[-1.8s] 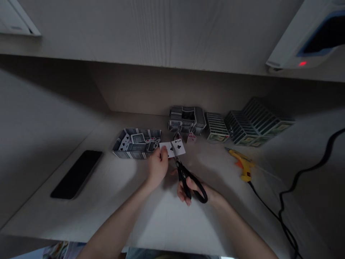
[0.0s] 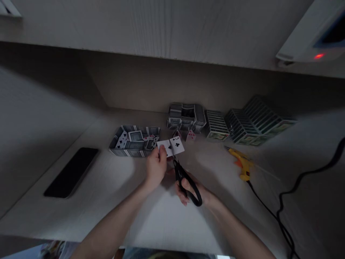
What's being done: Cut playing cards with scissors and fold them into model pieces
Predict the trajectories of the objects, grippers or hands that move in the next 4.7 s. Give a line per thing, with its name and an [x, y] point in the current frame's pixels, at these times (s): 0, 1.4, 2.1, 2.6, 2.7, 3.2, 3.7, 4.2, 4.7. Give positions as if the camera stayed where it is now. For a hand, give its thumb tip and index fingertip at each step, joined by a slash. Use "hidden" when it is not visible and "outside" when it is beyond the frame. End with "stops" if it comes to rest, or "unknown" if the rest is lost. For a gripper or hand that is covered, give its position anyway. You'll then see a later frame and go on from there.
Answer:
black-handled scissors: [182, 174] [181, 174] [180, 173] [179, 174] [179, 174] [180, 173] [179, 173] [182, 170] [190, 157]
left hand: [164, 148]/[166, 156] [162, 145]/[165, 150] [163, 144]/[165, 147] [163, 144]/[166, 140] [163, 144]/[166, 140] [162, 144]/[166, 140] [162, 144]/[165, 141] [163, 145]/[166, 142] [171, 149]/[169, 147]
right hand: [184, 180]/[169, 174] [181, 179]/[169, 173] [177, 179]/[169, 171] [175, 179]/[168, 170] [176, 179]/[168, 170] [174, 180]/[169, 171] [175, 178]/[169, 169] [182, 173]/[170, 169] [189, 163]/[190, 153]

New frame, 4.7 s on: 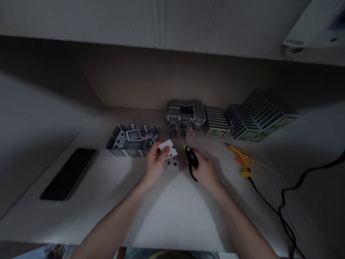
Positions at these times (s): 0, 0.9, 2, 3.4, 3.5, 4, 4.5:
black-handled scissors: [189, 155] [189, 159] [187, 160] [191, 167] stops
white clubs playing card: [168, 150] [180, 157] [177, 154] [180, 157] stops
left hand: [169, 148]/[168, 146] [181, 157]/[181, 160] [175, 152]/[176, 161] [178, 153]/[176, 161] [180, 156]/[179, 156] [183, 167]/[183, 151] [183, 161]/[184, 154]
right hand: [188, 161]/[190, 150] [193, 168]/[189, 155] [189, 165]/[184, 155] [179, 165]/[182, 150] [180, 164]/[182, 151] [183, 164]/[182, 153] [182, 162]/[181, 157]

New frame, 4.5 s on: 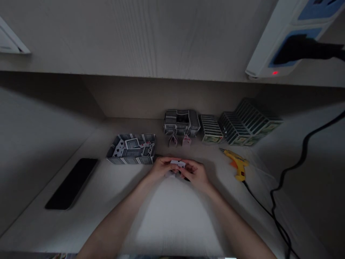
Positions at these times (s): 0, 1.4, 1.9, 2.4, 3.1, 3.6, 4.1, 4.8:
right hand: [179, 168]/[179, 163] [183, 161]/[182, 163] [181, 162]/[181, 164] [182, 162]/[181, 164] [182, 162]/[181, 165] [181, 163]/[181, 168] [180, 166]/[182, 172] [179, 165]/[177, 173]

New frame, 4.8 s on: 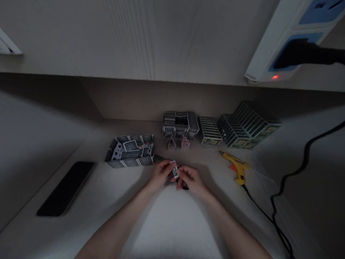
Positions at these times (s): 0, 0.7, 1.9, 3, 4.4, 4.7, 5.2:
white clubs playing card: [175, 170] [174, 171] [176, 170] [177, 173] [179, 172] [181, 172] [178, 166]
left hand: [176, 164]/[176, 168] [175, 164]/[174, 171] [174, 167]/[171, 176] [177, 173]/[174, 182] [177, 166]/[175, 177] [179, 168]/[177, 180] [177, 166]/[175, 177]
right hand: [177, 170]/[176, 177] [176, 170]/[175, 177] [174, 174]/[176, 180] [176, 178]/[179, 181] [175, 175]/[176, 183] [176, 174]/[176, 184] [179, 168]/[180, 177]

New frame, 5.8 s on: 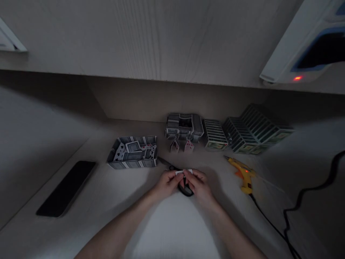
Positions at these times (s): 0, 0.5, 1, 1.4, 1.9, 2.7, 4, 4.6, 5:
white clubs playing card: [183, 172] [182, 170] [183, 171] [184, 172] [179, 171] [180, 172] [175, 167] [172, 167] [169, 161]
left hand: [184, 175]/[182, 186] [183, 172]/[182, 186] [184, 174]/[185, 187] [186, 176]/[185, 187] [182, 175]/[182, 182] [180, 175]/[178, 181] [178, 171]/[179, 164] [172, 163]/[171, 164] [175, 164]/[171, 162]
right hand: [186, 170]/[188, 182] [187, 169]/[187, 181] [186, 169]/[188, 182] [185, 171]/[187, 182] [185, 170]/[185, 185] [183, 173]/[186, 186] [182, 173]/[179, 180] [182, 179]/[181, 174] [182, 182]/[182, 177]

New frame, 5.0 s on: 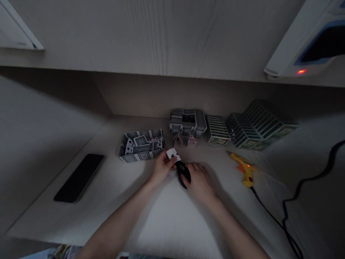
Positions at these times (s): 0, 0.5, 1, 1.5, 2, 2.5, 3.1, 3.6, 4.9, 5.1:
black-handled scissors: [182, 170] [184, 165] [187, 167] [190, 163] [196, 160] [192, 160] [191, 161] [199, 157] [185, 166] [183, 168]
white clubs playing card: [172, 155] [167, 153] [171, 158] [182, 171] [180, 174] [180, 171] [179, 173] [180, 175] [168, 155] [163, 151]
left hand: [178, 158]/[174, 156] [167, 152]/[167, 157] [171, 155]/[171, 163] [187, 169]/[187, 175] [183, 173]/[184, 176] [184, 169]/[183, 174] [183, 171]/[184, 180] [184, 175]/[185, 179] [168, 156]/[168, 160] [168, 153]/[166, 155]
right hand: [184, 174]/[185, 169] [187, 169]/[192, 168] [194, 171]/[182, 168] [194, 167]/[184, 164] [209, 166]/[187, 160] [202, 160]/[183, 163] [210, 160]/[181, 164] [217, 155]/[189, 156] [192, 171]/[180, 171] [189, 174]/[178, 172]

